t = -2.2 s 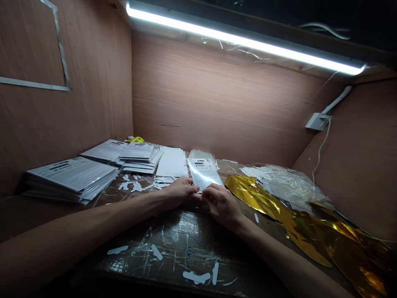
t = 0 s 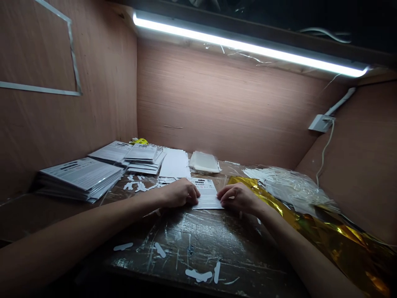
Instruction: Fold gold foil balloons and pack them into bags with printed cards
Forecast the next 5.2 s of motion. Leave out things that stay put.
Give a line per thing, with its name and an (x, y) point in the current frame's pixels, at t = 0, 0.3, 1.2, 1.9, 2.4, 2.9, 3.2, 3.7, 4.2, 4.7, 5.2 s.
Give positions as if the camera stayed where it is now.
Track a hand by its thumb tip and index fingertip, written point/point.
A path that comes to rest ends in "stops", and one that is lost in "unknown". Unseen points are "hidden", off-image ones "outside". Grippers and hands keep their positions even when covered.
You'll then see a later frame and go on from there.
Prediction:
clear bag with printed card: (205, 193) (206, 193) (103, 171) (92, 173) (86, 174) (79, 162) (80, 168) (81, 171) (82, 173) (78, 175) (106, 168)
left hand: (192, 201)/(197, 208) (192, 197)/(204, 200) (107, 165)/(118, 160) (83, 184)/(94, 175) (78, 183)/(79, 187) (61, 172)/(68, 168) (62, 179)/(70, 174) (60, 181)/(64, 178) (68, 188)/(73, 177) (86, 189)/(82, 180) (178, 178)/(176, 174)
right hand: (220, 205)/(220, 206) (222, 203)/(220, 204) (219, 199)/(214, 193) (206, 209)/(199, 207) (133, 197)/(124, 188) (113, 183)/(114, 173) (113, 186)/(112, 176) (119, 185)/(104, 180) (110, 182)/(105, 188) (170, 194)/(168, 194) (253, 170)/(250, 164)

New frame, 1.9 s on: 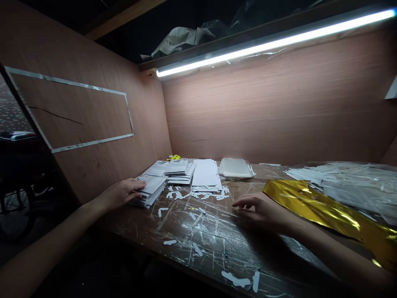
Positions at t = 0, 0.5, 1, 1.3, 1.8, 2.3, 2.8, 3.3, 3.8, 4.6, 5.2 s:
clear bag with printed card: (146, 185) (144, 186) (140, 178) (141, 182) (142, 184) (142, 186) (141, 187) (150, 181) stops
gold foil balloon: (316, 207) (316, 207) (316, 207) (316, 207) (316, 207) (316, 207) (316, 207) (316, 207) (340, 207) (301, 205) (289, 218)
left hand: (143, 193)/(148, 186) (140, 193)/(141, 195) (131, 186)/(134, 183) (132, 190)/(135, 187) (131, 191)/(133, 190) (135, 196)/(137, 189) (144, 196)/(142, 190) (204, 184)/(203, 181) (276, 200)/(281, 193) (255, 191)/(261, 194) (288, 220)/(299, 200)
right hand: (237, 213)/(230, 211) (173, 201)/(166, 195) (159, 191)/(159, 184) (160, 194)/(159, 186) (164, 193)/(154, 190) (158, 191)/(156, 196) (200, 198)/(199, 199) (293, 168)/(288, 161) (340, 167)/(336, 164) (315, 192)/(310, 191) (293, 193)/(275, 180)

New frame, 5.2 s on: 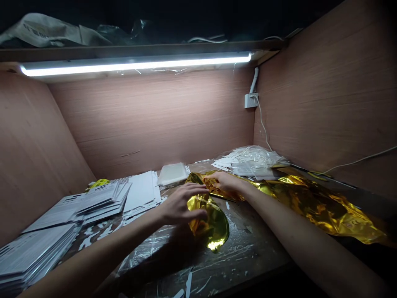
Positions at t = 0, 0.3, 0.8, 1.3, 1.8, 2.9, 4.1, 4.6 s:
gold foil balloon: (208, 211) (202, 207) (183, 192) (184, 209) (194, 216) (191, 215) (202, 236) (190, 231)
left hand: (207, 214)/(212, 192) (215, 244)/(214, 210) (157, 182)/(159, 182) (148, 172)/(143, 166) (181, 213)/(175, 197) (140, 273)/(158, 266) (165, 276)/(181, 269) unknown
right hand: (216, 185)/(204, 178) (212, 188)/(206, 189) (210, 184)/(202, 181) (204, 201)/(190, 200) (189, 197)/(187, 198) (222, 169)/(217, 172) (182, 199)/(171, 199) (213, 194)/(212, 197)

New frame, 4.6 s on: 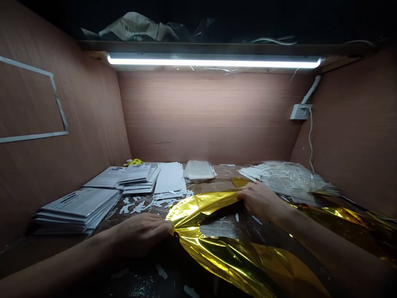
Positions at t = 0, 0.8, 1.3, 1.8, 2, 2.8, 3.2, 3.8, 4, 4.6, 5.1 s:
gold foil balloon: (205, 228) (199, 217) (211, 212) (197, 204) (198, 203) (201, 207) stops
right hand: (244, 199)/(241, 202) (210, 273)/(196, 225) (246, 205)/(233, 200) (220, 196)/(213, 194) (215, 211)/(208, 211) (212, 212)/(217, 219) (211, 214)/(216, 220) (211, 215)/(217, 221) (211, 215)/(216, 220) (212, 212)/(217, 218) (213, 214)/(219, 221)

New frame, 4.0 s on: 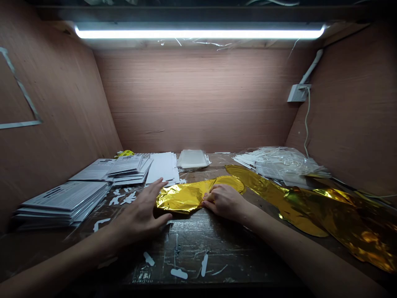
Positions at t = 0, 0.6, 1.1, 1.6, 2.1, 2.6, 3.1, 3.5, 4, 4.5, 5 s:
gold foil balloon: (189, 196) (189, 198) (192, 196) (191, 197) (192, 198) (189, 198) (189, 197) (193, 196) (192, 194) (194, 192) (195, 187)
left hand: (169, 213)/(168, 182) (155, 210)/(158, 196) (172, 219)/(182, 199) (189, 240)/(195, 209) (175, 240)/(187, 212) (148, 214)/(152, 189) (161, 212)/(172, 184) (175, 207)/(182, 194) (174, 198)/(175, 194) (174, 197)/(177, 192) (173, 188)/(171, 183)
right hand: (203, 203)/(208, 208) (203, 200)/(209, 205) (204, 202)/(211, 208) (204, 202)/(212, 208) (204, 202)/(213, 209) (205, 201)/(214, 209) (206, 201)/(214, 210) (206, 201)/(214, 209) (216, 178)/(220, 189) (243, 163)/(238, 158) (231, 171)/(236, 182)

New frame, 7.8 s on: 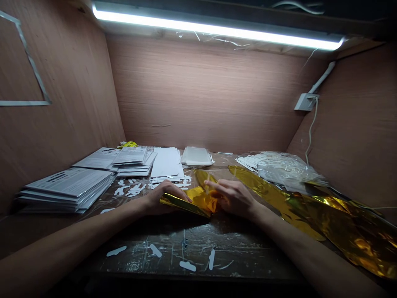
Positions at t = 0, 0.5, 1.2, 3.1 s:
gold foil balloon: (195, 200) (192, 201) (192, 204) (182, 201)
right hand: (219, 194)/(206, 183) (218, 200)/(199, 196) (211, 210)/(198, 204) (210, 205)/(191, 197)

